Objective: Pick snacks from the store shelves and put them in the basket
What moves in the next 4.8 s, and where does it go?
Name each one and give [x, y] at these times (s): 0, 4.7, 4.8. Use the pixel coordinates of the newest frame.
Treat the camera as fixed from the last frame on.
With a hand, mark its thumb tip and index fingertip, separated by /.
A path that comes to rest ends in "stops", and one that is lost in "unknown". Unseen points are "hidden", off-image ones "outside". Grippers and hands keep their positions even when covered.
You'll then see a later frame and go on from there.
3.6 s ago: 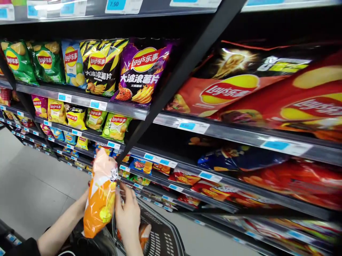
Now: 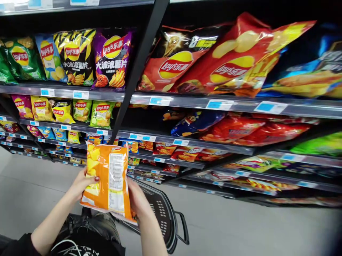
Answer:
left hand: [99, 179]/[96, 168] [109, 182]/[99, 166] [108, 182]/[99, 167]
right hand: [126, 176]/[115, 177] [118, 189]/[115, 179] [117, 189]/[115, 179]

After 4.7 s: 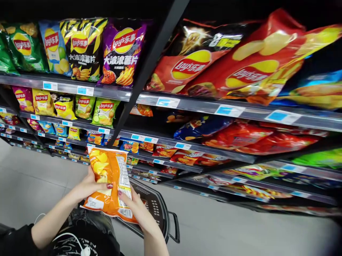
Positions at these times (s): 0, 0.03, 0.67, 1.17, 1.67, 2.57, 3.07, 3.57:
orange chip bag: [109, 183] [109, 183] [105, 184] [107, 174] [106, 163] [98, 174] [93, 187] [102, 170]
left hand: [110, 183]/[99, 166] [109, 184]/[99, 166] [102, 178]/[95, 166] [99, 182]/[96, 158] [99, 181]/[95, 162] [88, 167]/[95, 169] unknown
right hand: [118, 191]/[115, 179] [117, 191]/[115, 179] [116, 188]/[115, 177] [112, 196]/[117, 173] [106, 182]/[119, 169] [111, 184]/[109, 181] [109, 184]/[94, 183] [132, 179]/[115, 177]

